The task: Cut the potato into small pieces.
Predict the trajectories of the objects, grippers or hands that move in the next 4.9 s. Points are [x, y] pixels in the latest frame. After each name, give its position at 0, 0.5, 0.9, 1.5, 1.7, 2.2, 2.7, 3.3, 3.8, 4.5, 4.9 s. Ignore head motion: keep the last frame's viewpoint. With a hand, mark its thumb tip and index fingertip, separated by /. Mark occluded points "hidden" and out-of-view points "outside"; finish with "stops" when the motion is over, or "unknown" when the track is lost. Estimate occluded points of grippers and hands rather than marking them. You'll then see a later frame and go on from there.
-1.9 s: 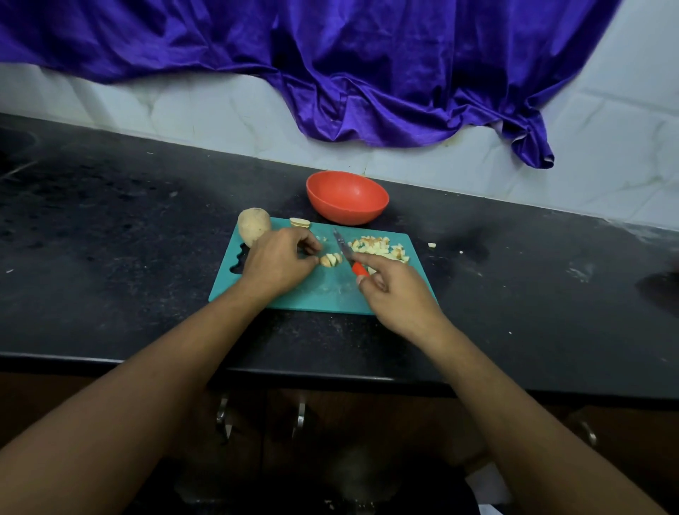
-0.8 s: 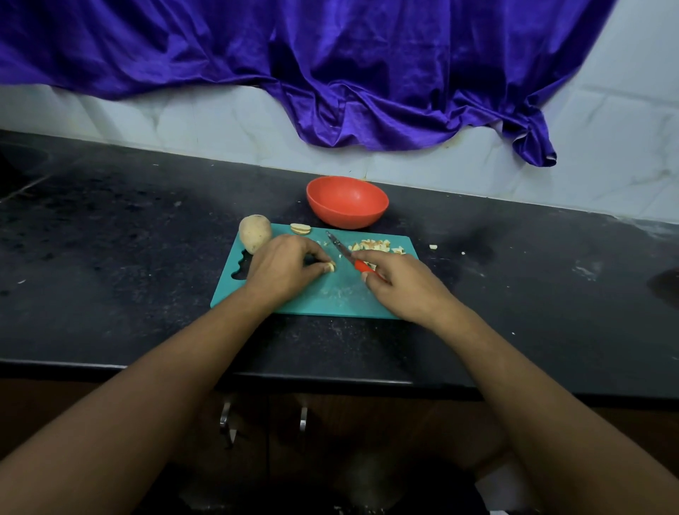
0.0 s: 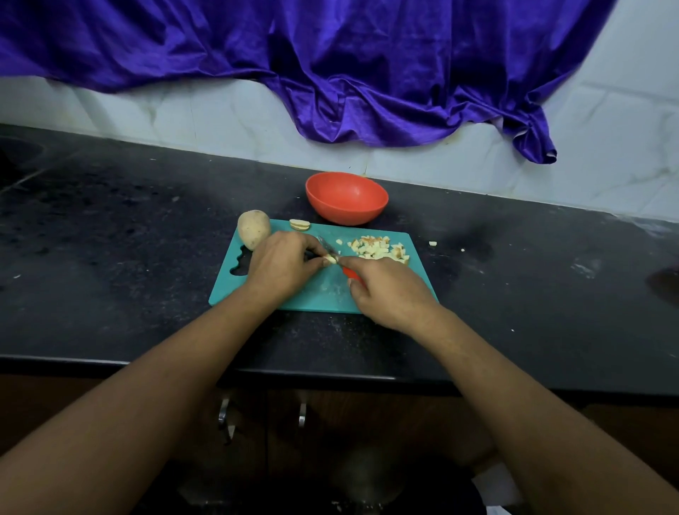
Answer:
knife with orange handle: [344, 268] [342, 262] [342, 269] [338, 263] [341, 256] [336, 266] [347, 257] [335, 271] [331, 262] [334, 274] [351, 267]
left hand: [329, 257]/[327, 250] [331, 257]/[325, 254] [330, 258]/[325, 255] [328, 258]/[323, 255] [330, 253]/[321, 254] [325, 254]/[323, 249] [323, 254]/[321, 252] [318, 253]/[319, 251] [317, 253]/[318, 249] [316, 254]/[318, 252] [300, 245]/[309, 241]
right hand: [352, 275]/[338, 252] [350, 272]/[336, 246] [345, 275]/[331, 247] [345, 272]/[332, 248] [349, 266]/[336, 240] [342, 271]/[330, 244] [354, 266]/[344, 246] [339, 275]/[324, 249] [336, 272]/[327, 245] [341, 280]/[325, 254] [357, 276]/[347, 253]

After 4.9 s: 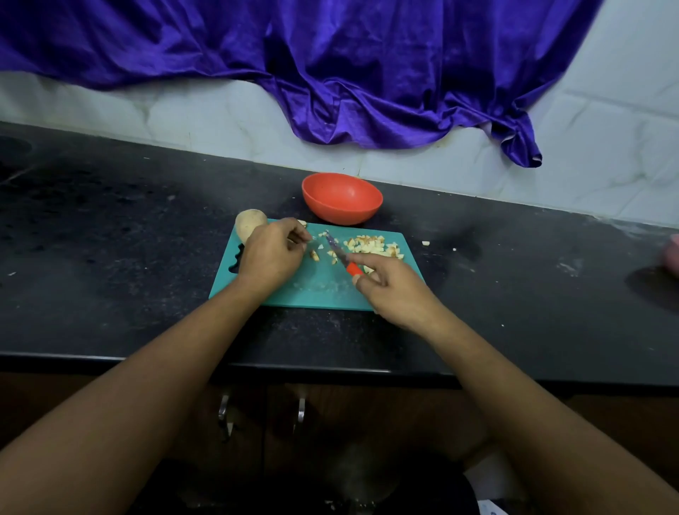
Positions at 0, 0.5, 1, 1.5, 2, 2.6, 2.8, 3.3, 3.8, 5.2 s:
knife with orange handle: [349, 264] [365, 270] [356, 274] [361, 261] [361, 262] [360, 261] [361, 261] [353, 258] [337, 257] [330, 270]
stack of potato slices: [301, 223] [301, 223] [301, 223] hidden hidden [325, 256] stops
left hand: [298, 244]/[307, 239] [293, 242]/[303, 238] [293, 239]/[304, 232] [300, 208]/[317, 206] [293, 236]/[309, 228] [324, 247]/[333, 239] [314, 248]/[325, 243] [323, 258]/[320, 248] [323, 258]/[319, 253] [317, 258]/[316, 255]
right hand: [355, 274]/[345, 251] [371, 276]/[359, 253] [365, 277]/[352, 253] [366, 272]/[360, 247] [366, 272]/[361, 247] [366, 272]/[361, 247] [366, 270]/[361, 246] [358, 267]/[351, 248] [343, 261]/[333, 241] [334, 275]/[319, 252]

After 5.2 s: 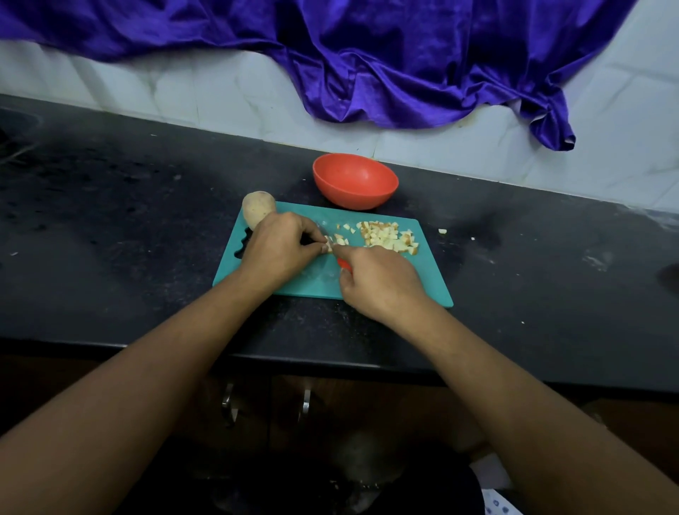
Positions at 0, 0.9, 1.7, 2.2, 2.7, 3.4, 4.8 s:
knife with orange handle: [339, 258] [336, 260] [330, 257] [371, 247] [347, 247] [356, 237] [352, 253]
left hand: [326, 245]/[326, 242] [321, 243]/[323, 240] [316, 243]/[319, 240] [309, 240]/[320, 235] [316, 249]/[317, 236] [325, 251]/[330, 228] [335, 240]/[332, 235]
right hand: [343, 263]/[329, 239] [342, 263]/[325, 237] [336, 263]/[320, 236] [376, 255]/[366, 228] [358, 257]/[340, 233] [369, 245]/[352, 224] [356, 258]/[346, 236]

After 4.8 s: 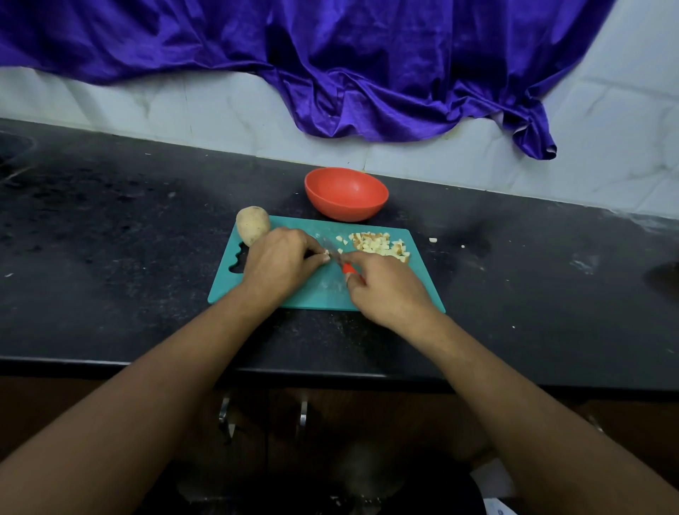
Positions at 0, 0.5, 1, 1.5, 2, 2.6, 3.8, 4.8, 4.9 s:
knife with orange handle: [345, 264] [334, 259] [338, 265] [328, 262] [332, 271] [327, 262] [320, 263] stops
stack of potato slices: [327, 256] [323, 257] [323, 258] [318, 258] [325, 255] [316, 259] [313, 256] stops
left hand: [328, 252]/[324, 247] [323, 254]/[323, 246] [323, 256]/[322, 249] [320, 256]/[317, 247] [316, 253]/[315, 247] [314, 257]/[314, 251] [308, 256]/[308, 254] stops
right hand: [348, 269]/[338, 248] [336, 262]/[328, 242] [343, 271]/[332, 249] [331, 267]/[323, 243] [337, 280]/[325, 249] [330, 268]/[322, 243] [321, 270]/[312, 244] [329, 271]/[320, 246] [323, 270]/[316, 247]

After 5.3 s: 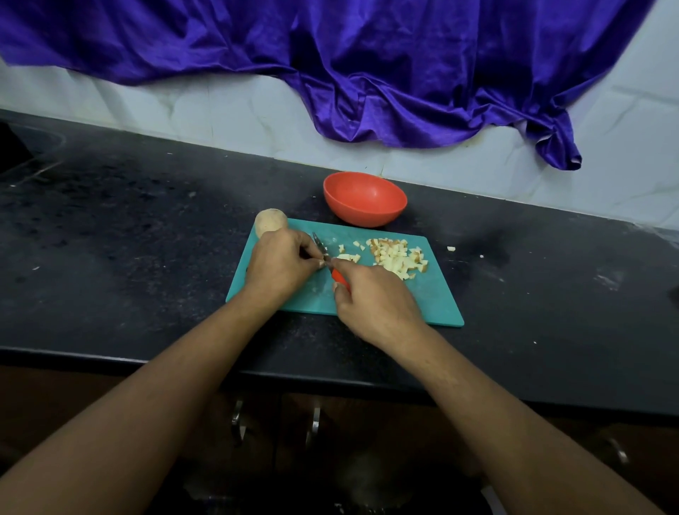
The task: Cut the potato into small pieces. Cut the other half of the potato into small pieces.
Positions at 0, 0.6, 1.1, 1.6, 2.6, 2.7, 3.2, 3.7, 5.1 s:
knife with orange handle: [334, 271] [336, 277] [352, 271] [377, 270] [327, 276] [321, 281] [378, 276] [437, 256] [451, 257]
stack of potato slices: [326, 261] [342, 260] [338, 261] hidden hidden hidden hidden hidden hidden
left hand: [321, 261]/[322, 261] [317, 261]/[324, 258] [293, 247]/[312, 242] [294, 250]/[312, 243] [286, 235]/[299, 224] [285, 236]/[297, 225] [294, 238]/[308, 234] [345, 251]/[349, 249] [409, 258]/[414, 254]
right hand: [335, 275]/[328, 250] [345, 286]/[330, 256] [360, 279]/[347, 253] [384, 276]/[370, 252] [336, 283]/[324, 254] [331, 288]/[316, 264] [384, 278]/[371, 250] [439, 266]/[437, 246] [455, 266]/[454, 247]

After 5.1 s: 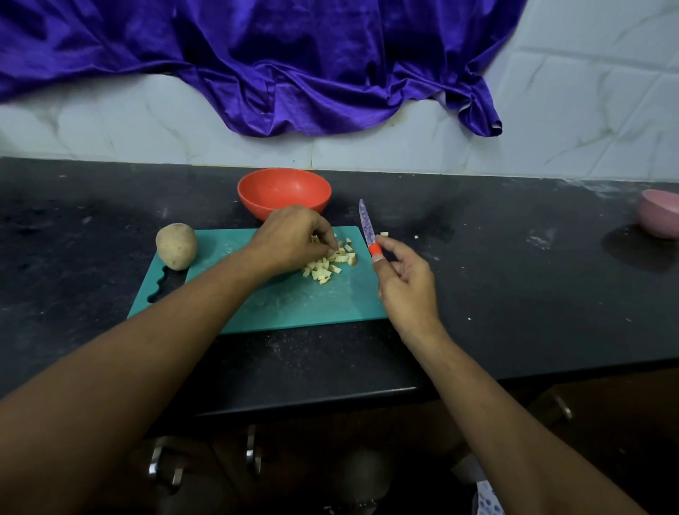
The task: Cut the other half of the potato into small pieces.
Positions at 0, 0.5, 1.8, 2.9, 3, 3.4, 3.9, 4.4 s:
knife with orange handle: [373, 245] [372, 244] [357, 247] [275, 237] [282, 233] [305, 237] [314, 237] [304, 237]
large unpeeled potato piece: [176, 245] [176, 245] hidden [208, 249] [224, 246] [269, 252] [257, 245] [224, 249]
left hand: [334, 253]/[337, 248] [325, 264]/[331, 251] [219, 240]/[215, 220] [215, 269]/[209, 233] [232, 264]/[228, 227] [271, 267]/[282, 224] [259, 258]/[266, 220] [216, 229]/[230, 216]
right hand: [379, 255]/[375, 235] [377, 254]/[374, 235] [361, 259]/[357, 237] [283, 248]/[276, 235] [289, 246]/[282, 232] [313, 252]/[303, 236] [321, 259]/[314, 235] [308, 263]/[300, 248]

